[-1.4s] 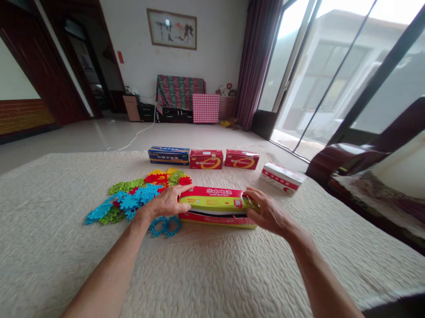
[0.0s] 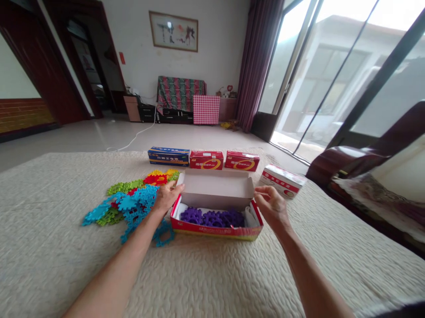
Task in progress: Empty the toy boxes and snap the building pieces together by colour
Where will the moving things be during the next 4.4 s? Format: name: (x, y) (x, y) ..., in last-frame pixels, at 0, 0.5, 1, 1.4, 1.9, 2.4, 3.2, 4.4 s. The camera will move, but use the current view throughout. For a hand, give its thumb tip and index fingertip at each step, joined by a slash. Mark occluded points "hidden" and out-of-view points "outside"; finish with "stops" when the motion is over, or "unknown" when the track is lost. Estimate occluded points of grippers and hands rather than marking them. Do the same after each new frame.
red and lime-green cardboard box: (216, 212) (215, 217) (217, 219) (215, 203) (163, 170) (142, 161) (125, 146) (228, 212)
bunch of purple building pieces: (212, 218) (213, 219) (214, 221) (212, 210) (161, 178) (139, 179) (130, 187) (130, 187)
left hand: (183, 185)/(181, 189) (181, 205)/(187, 192) (176, 206)/(188, 196) (175, 193)/(185, 177) (128, 170)/(133, 156) (103, 172)/(103, 157) (82, 151)/(81, 137) (187, 206)/(195, 191)
right hand: (255, 193)/(256, 191) (247, 212)/(248, 198) (252, 214)/(250, 201) (252, 204)/(250, 188) (196, 176)/(200, 159) (172, 168)/(174, 153) (160, 153)/(160, 139) (265, 209)/(260, 190)

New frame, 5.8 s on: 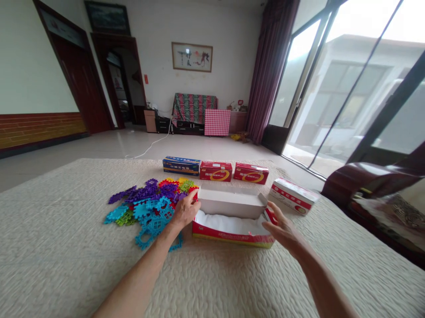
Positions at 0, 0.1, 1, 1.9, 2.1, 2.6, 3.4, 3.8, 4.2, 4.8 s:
red and lime-green cardboard box: (232, 221) (232, 221) (233, 225) (231, 232) (232, 232) (233, 233) (235, 233) (235, 234) (239, 236) (174, 190)
left hand: (197, 202)/(199, 190) (197, 203)/(199, 189) (201, 200)/(201, 196) (196, 200)/(201, 198) (198, 199)/(204, 197) (204, 204)/(208, 199) (201, 210)/(208, 198) (203, 223)/(209, 201) (211, 238)/(222, 211) (144, 192)/(156, 175)
right hand: (264, 221)/(265, 201) (262, 220)/(264, 201) (264, 215)/(262, 211) (265, 230)/(257, 218) (264, 229)/(256, 218) (263, 236)/(256, 222) (263, 240)/(256, 225) (267, 254)/(256, 225) (267, 248)/(257, 224) (193, 197)/(188, 181)

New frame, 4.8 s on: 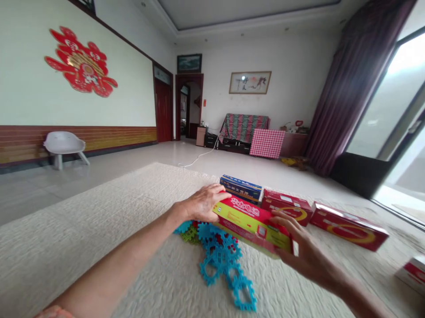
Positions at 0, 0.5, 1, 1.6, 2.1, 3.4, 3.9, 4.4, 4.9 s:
red and lime-green cardboard box: (251, 224) (193, 178) (195, 178) stops
bunch of purple building pieces: (212, 212) (212, 212) (212, 212) (212, 212) (212, 212) (212, 212) (189, 214) stops
pile of multicoloured building pieces: (218, 249) (218, 249) (218, 249) (218, 249) (220, 236) (198, 233) (199, 232) (194, 229) (195, 228)
left hand: (219, 216)/(233, 200) (181, 180)/(186, 169) unknown
right hand: (277, 243)/(270, 219) (237, 204)/(234, 200) (233, 207)/(231, 206) (243, 203)/(241, 204) (246, 209)/(247, 207) (266, 241)/(256, 236) (251, 243)/(245, 237) (232, 229)/(230, 226) (233, 230)/(230, 227)

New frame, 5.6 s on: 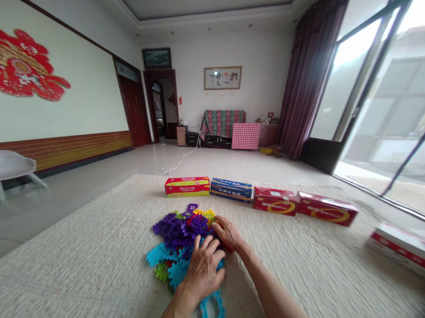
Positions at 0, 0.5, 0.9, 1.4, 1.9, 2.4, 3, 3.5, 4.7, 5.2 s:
bunch of purple building pieces: (179, 229) (160, 225) (160, 227) (160, 227) (160, 227) (160, 227) (160, 227) (160, 227) (138, 230) (113, 231)
pile of multicoloured building pieces: (186, 246) (164, 245) (159, 255) (158, 254) (160, 253) (159, 250) (169, 252) (169, 249) (155, 253) (136, 264)
left hand: (224, 268)/(226, 258) (183, 261)/(189, 250) outside/(218, 286) (198, 285)/(207, 272) (201, 284)/(207, 281) (189, 278)/(194, 280) (196, 208)/(197, 204) (196, 212)/(198, 208) (187, 229)/(189, 227) (162, 224)/(165, 222)
right hand: (214, 222)/(213, 219) (192, 227)/(192, 222) (223, 246)/(221, 238) (228, 250)/(224, 244) (223, 254)/(219, 250) (219, 258)/(215, 253) (200, 237)/(201, 230) (200, 239)/(200, 235) (183, 243)/(186, 232) (159, 236)/(163, 227)

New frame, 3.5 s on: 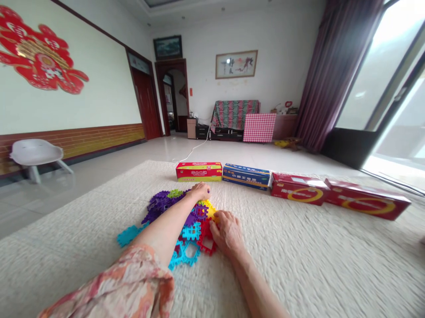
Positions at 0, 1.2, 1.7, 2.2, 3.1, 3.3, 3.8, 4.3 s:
bunch of purple building pieces: (171, 207) (150, 208) (126, 207) (116, 201) (113, 204) stops
pile of multicoloured building pieces: (181, 230) (165, 231) (146, 240) (136, 240) (124, 240) (120, 242) (109, 240) (113, 223)
left hand: (207, 196)/(210, 192) (199, 211)/(200, 209) (173, 204)/(176, 203) (162, 193)/(164, 193) (147, 210)/(154, 200) (120, 234)/(129, 216) (86, 305)/(94, 247) (95, 275)/(97, 230)
right hand: (213, 221)/(213, 217) (195, 223)/(198, 213) (170, 214)/(174, 207) (161, 197)/(162, 193) (168, 220)/(171, 213) (155, 239)/(161, 226) unknown

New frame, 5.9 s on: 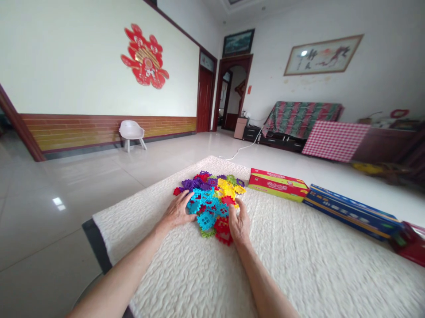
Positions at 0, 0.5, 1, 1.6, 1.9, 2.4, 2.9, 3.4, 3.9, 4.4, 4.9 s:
bunch of purple building pieces: (198, 183) (198, 183) (198, 183) (198, 183) (198, 183) (198, 183) (204, 181) (203, 184) (204, 188) (205, 192) (219, 203)
pile of multicoloured building pieces: (212, 202) (211, 201) (211, 201) (211, 200) (211, 198) (212, 197) (209, 201) (206, 202) (209, 204) (212, 210) (220, 220)
left hand: (196, 216)/(193, 192) (195, 213)/(194, 192) (198, 213)/(207, 200) (230, 234)/(227, 223) (226, 228)/(224, 217) (222, 226)/(225, 218) (211, 174)/(208, 170) (218, 176)/(212, 174) unknown
right hand: (230, 204)/(233, 198) (242, 213)/(241, 206) (282, 256)/(272, 248) (278, 255)/(271, 252) (280, 256)/(271, 252) (321, 246)/(314, 240) (333, 256)/(329, 250) (332, 248)/(329, 242) (230, 196)/(233, 188) (236, 206)/(235, 202) (265, 228)/(263, 225)

